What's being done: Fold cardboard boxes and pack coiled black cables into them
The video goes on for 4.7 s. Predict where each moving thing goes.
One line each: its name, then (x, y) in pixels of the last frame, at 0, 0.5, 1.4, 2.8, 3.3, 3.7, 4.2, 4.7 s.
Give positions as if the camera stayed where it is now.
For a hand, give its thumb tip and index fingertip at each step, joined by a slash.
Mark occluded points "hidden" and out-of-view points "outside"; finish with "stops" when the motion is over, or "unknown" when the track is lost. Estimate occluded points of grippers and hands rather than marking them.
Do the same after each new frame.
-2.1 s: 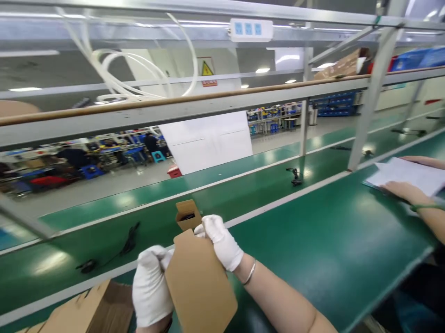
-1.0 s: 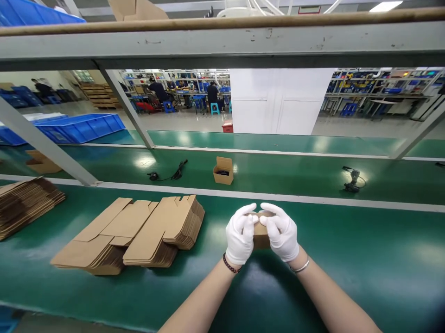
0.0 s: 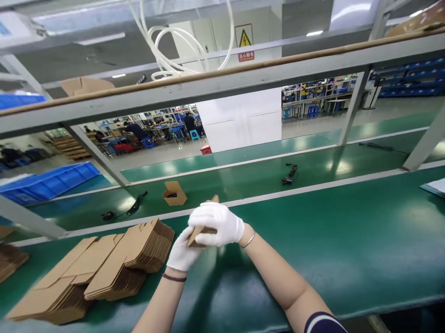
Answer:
small brown cardboard box: (201, 231) (197, 232) (194, 218) stops
coiled black cable: (289, 173) (289, 173) (239, 189) (230, 217) (211, 214) (238, 208) (221, 217) (209, 222)
left hand: (196, 222)/(202, 215) (199, 248)/(180, 228) (219, 223)/(223, 216) (236, 227)/(236, 220) (213, 209)/(221, 201) (222, 224)/(233, 239) (216, 225)/(214, 219) (213, 232)/(216, 224)
right hand: (198, 232)/(190, 225) (233, 208)/(232, 204) (249, 202)/(250, 199) (227, 229)/(228, 216) (203, 224)/(211, 217) (230, 201)/(234, 201) (221, 215)/(226, 214) (215, 213)/(218, 216)

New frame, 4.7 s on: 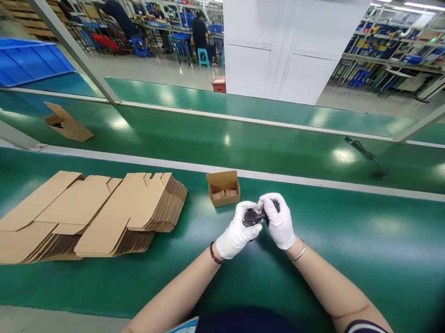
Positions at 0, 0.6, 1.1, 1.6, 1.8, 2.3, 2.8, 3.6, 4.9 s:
coiled black cable: (261, 215) (250, 224) (232, 217) (222, 190) (217, 194) (219, 200) (220, 201) (223, 195) (216, 195)
left hand: (263, 227)/(255, 209) (253, 240)/(246, 194) (218, 225)/(211, 193) (226, 200)/(220, 185) (226, 201)/(218, 187) (222, 200)/(217, 185) (218, 198)/(217, 184) (224, 200)/(220, 183) (225, 204)/(221, 187)
right hand: (265, 200)/(263, 201) (250, 240)/(242, 215) (223, 224)/(229, 209) (219, 195)/(219, 191) (219, 200)/(218, 192) (219, 210)/(215, 191) (216, 212)/(216, 193) (224, 202)/(226, 191) (222, 193)/(230, 194)

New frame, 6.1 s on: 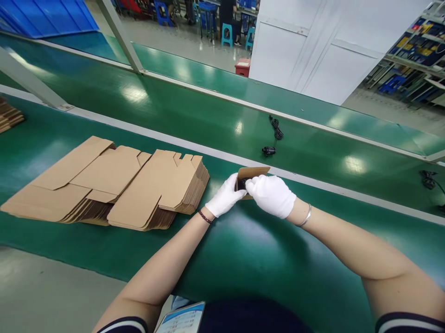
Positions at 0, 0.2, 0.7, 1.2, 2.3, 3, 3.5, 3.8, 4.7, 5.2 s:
small brown cardboard box: (248, 181) (247, 182) (250, 182) (250, 183) (272, 193) (305, 140) (203, 94) stops
coiled black cable: (243, 184) (242, 186) (248, 188) (248, 188) (273, 197) (300, 144) (203, 91) stops
small brown cardboard box: hidden hidden hidden hidden hidden (151, 186) (148, 187) (265, 188) (270, 203) (272, 194)
left hand: (247, 191)/(246, 175) (248, 193)/(246, 176) (252, 192)/(243, 177) (251, 193)/(246, 177) (195, 169)/(184, 144) (167, 144)/(150, 134) (173, 146)/(151, 130) (275, 158)/(265, 143) (261, 148)/(254, 155) (276, 170)/(275, 174)
right hand: (254, 188)/(253, 190) (249, 193)/(251, 196) (254, 194)/(256, 198) (261, 188)/(264, 192) (272, 198)/(265, 192) (278, 158)/(279, 150) (271, 179)/(268, 171) (291, 178)/(309, 153) (284, 173)/(272, 165) (295, 176)/(286, 173)

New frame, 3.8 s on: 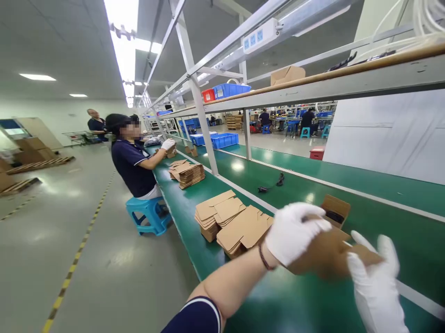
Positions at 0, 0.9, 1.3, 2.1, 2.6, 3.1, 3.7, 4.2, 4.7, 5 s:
small brown cardboard box: (327, 254) (337, 277) (340, 270) (345, 262) (309, 253) (306, 255) stops
coiled black cable: outside outside outside outside outside (384, 254) (368, 292) (376, 314) (359, 305) (357, 307)
left hand: (326, 222)/(321, 212) (321, 217)/(317, 222) (340, 241)/(340, 247) (348, 280)/(331, 232) (311, 271)/(289, 228) (360, 313)/(331, 259) (345, 323)/(344, 310) (380, 331)/(371, 318) (355, 287)/(357, 280) unknown
right hand: (353, 251)/(385, 237) (349, 247)/(337, 238) (365, 257)/(355, 250) (369, 267)/(367, 250) (382, 252)/(371, 236) (363, 266)/(361, 255) (390, 293)/(370, 277) (378, 321)/(391, 325) (341, 309)/(349, 281) (327, 303)/(349, 280)

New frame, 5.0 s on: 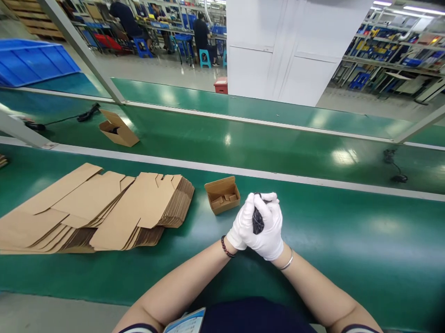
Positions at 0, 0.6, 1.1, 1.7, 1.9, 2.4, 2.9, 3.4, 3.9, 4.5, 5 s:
coiled black cable: (258, 220) (260, 230) (257, 213) (265, 212) (258, 227) (261, 224) (249, 227) (232, 227) (211, 201) (201, 202) (200, 203)
right hand: (242, 221)/(254, 196) (267, 203)/(273, 204) (248, 228)/(253, 202) (272, 197)/(275, 186) (269, 214)/(268, 206) (271, 232)/(268, 208) (254, 238)/(267, 205) (243, 237)/(251, 211) (232, 198)/(236, 185) (211, 222)/(220, 199) (208, 227)/(217, 201)

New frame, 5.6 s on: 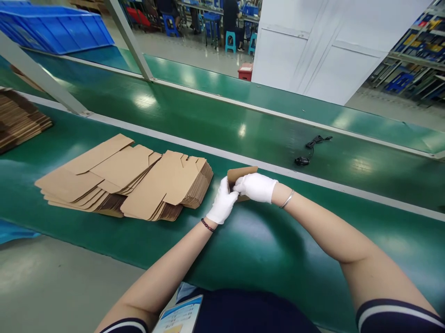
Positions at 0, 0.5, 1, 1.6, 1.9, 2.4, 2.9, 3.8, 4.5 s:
small brown cardboard box: (240, 181) (241, 177) (247, 131) (228, 120) stops
coiled black cable: (236, 188) (237, 183) (248, 133) (237, 123) (237, 123) (237, 123) (237, 123) (237, 123) hidden
small brown cardboard box: hidden (159, 185) (171, 179) (226, 251) (222, 247) (243, 239) (284, 192) (301, 194) (282, 202)
left hand: (238, 192)/(235, 177) (237, 188)/(232, 170) (186, 151)/(170, 145) (188, 134)/(186, 129) (214, 180)/(212, 169) (229, 204)/(223, 196) (271, 171)/(269, 175) (281, 179)/(261, 171) (262, 160)/(252, 164)
right hand: (240, 194)/(242, 196) (250, 183)/(250, 187) (237, 162)/(235, 150) (232, 189)/(236, 175) (238, 228)/(242, 202) (251, 212)/(256, 211) (289, 165)/(291, 164) (321, 158)/(303, 161) (280, 179)/(272, 166)

